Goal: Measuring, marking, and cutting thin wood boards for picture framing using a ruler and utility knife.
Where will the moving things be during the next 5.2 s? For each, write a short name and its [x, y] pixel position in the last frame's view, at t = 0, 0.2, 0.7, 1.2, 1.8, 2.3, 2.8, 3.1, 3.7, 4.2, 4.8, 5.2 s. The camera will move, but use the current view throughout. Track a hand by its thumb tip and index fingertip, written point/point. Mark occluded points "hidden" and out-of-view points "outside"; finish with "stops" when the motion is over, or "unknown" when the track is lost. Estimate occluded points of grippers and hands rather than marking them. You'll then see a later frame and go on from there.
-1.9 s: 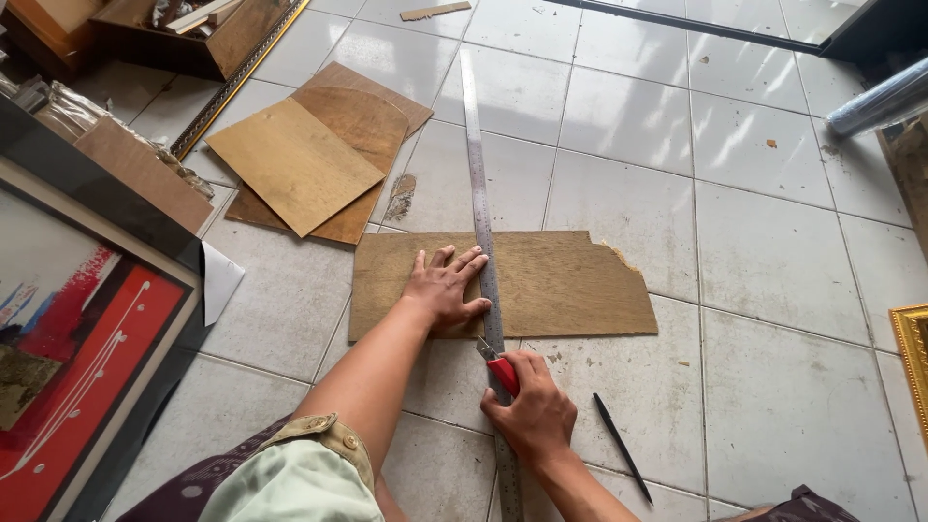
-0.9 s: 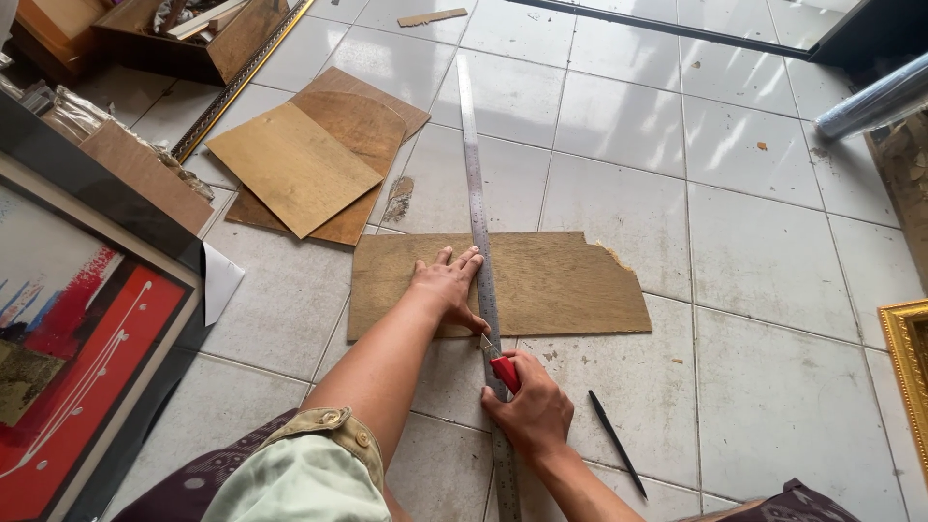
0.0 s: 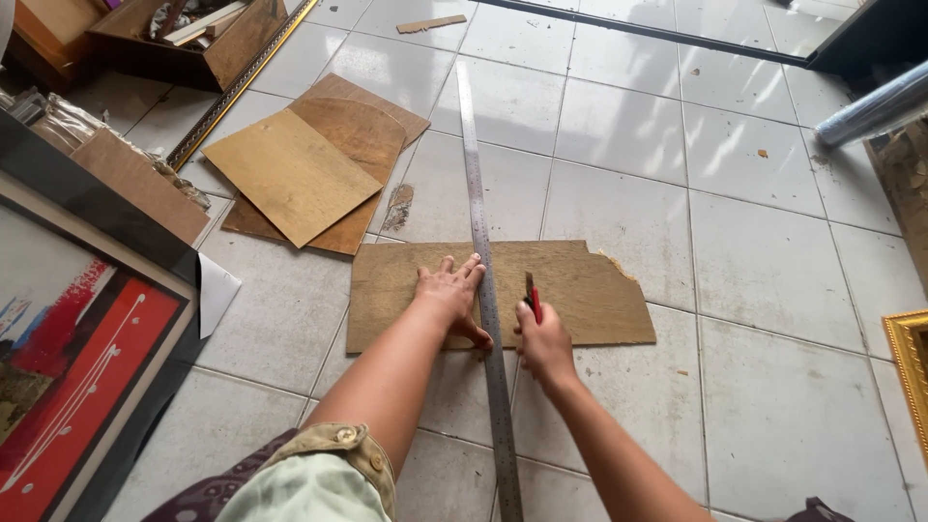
red utility knife: [534, 302] [516, 255] [493, 248] [498, 271] [513, 351] [523, 363] [499, 233] [497, 260] [515, 391] [507, 234] [509, 310] [521, 397]
left hand: [494, 347]/[481, 271] [495, 345]/[483, 269] [481, 342]/[480, 268] [480, 331]/[479, 264] [483, 331]/[483, 265] [480, 330]/[479, 262] [479, 333]/[478, 264] [487, 334]/[481, 266] [484, 345]/[474, 258] [491, 334]/[481, 265] [481, 332]/[485, 267] [486, 346]/[478, 259]
right hand: [519, 305]/[518, 315] [512, 258]/[508, 274] [478, 253]/[491, 274] [498, 281]/[500, 308] [512, 359]/[516, 388] [527, 370]/[524, 400] [489, 240]/[494, 262] [484, 268]/[498, 290] [519, 402]/[529, 435] [510, 238]/[506, 261] [510, 322]/[518, 351] [522, 404]/[533, 438]

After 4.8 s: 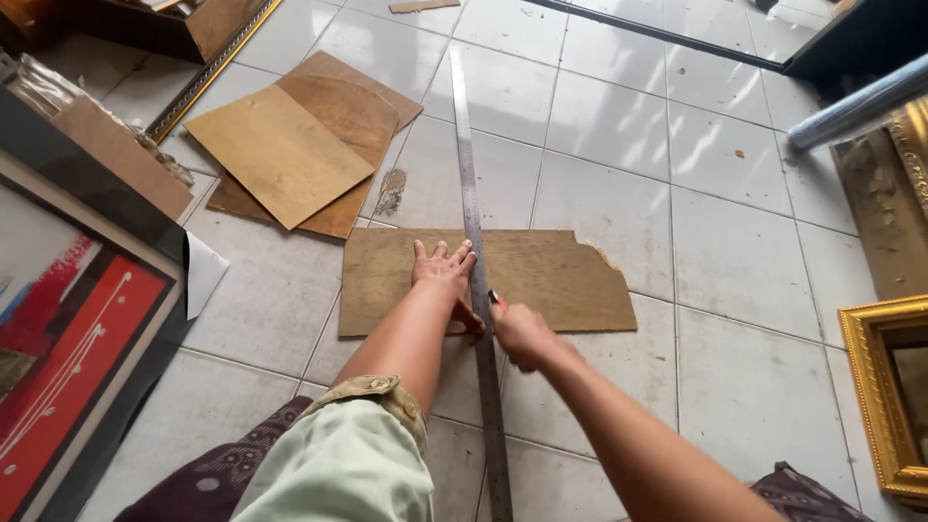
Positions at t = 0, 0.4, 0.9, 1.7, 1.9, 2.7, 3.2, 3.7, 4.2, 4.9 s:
long steel ruler: [478, 278] [477, 285] [476, 275] [482, 282] [485, 280] [479, 283] [434, 329] [434, 329] [434, 329] [530, 283]
red utility knife: [497, 303] [510, 388] [492, 230] [547, 372] [664, 308] [699, 340] [542, 298] [284, 328] [356, 324] [554, 312]
thin wood board with broken corner: [555, 281] [555, 281] [555, 281] [555, 281] [555, 281] [597, 269] [409, 248] [95, 434] [55, 461] [54, 468]
left hand: [470, 324]/[474, 260] [475, 337]/[468, 251] [474, 321]/[472, 257] [479, 335]/[471, 249] [480, 323]/[478, 252] [479, 336]/[468, 256] [324, 284]/[341, 270] outside outside [474, 336]/[448, 291]
right hand: [499, 314]/[505, 343] [512, 394]/[522, 427] [490, 236]/[490, 259] [543, 368]/[544, 404] [645, 316]/[646, 319] [684, 316]/[693, 310] [517, 308]/[518, 292] [265, 346]/[259, 324] [334, 349]/[330, 329] [539, 343]/[552, 327]

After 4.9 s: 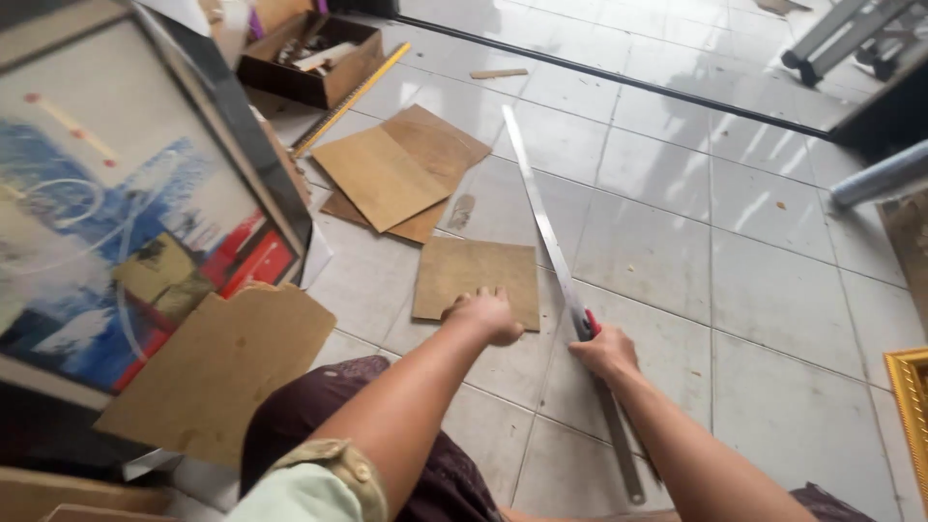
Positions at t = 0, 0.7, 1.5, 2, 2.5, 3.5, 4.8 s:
long steel ruler: [568, 290] [633, 253] [579, 286] [640, 322] [686, 285] [621, 312] [625, 357]
red utility knife: [590, 325] [755, 344] [776, 359] [681, 342] [702, 295] [665, 315] [642, 364]
rectangular thin wood board: [477, 281] [476, 279] [473, 280] [473, 280] [480, 283] [443, 282] [465, 286]
left hand: [517, 325]/[498, 290] [484, 336]/[472, 296] [507, 244]/[513, 241] [551, 279]/[537, 282] [509, 337]/[498, 307] [461, 334]/[418, 289] [601, 352]/[589, 300]
right hand: [574, 350]/[587, 340] [736, 328]/[746, 352] [756, 352]/[761, 387] [658, 352]/[671, 341] [679, 296]/[701, 315] [640, 323]/[665, 331] [640, 380]/[649, 355]

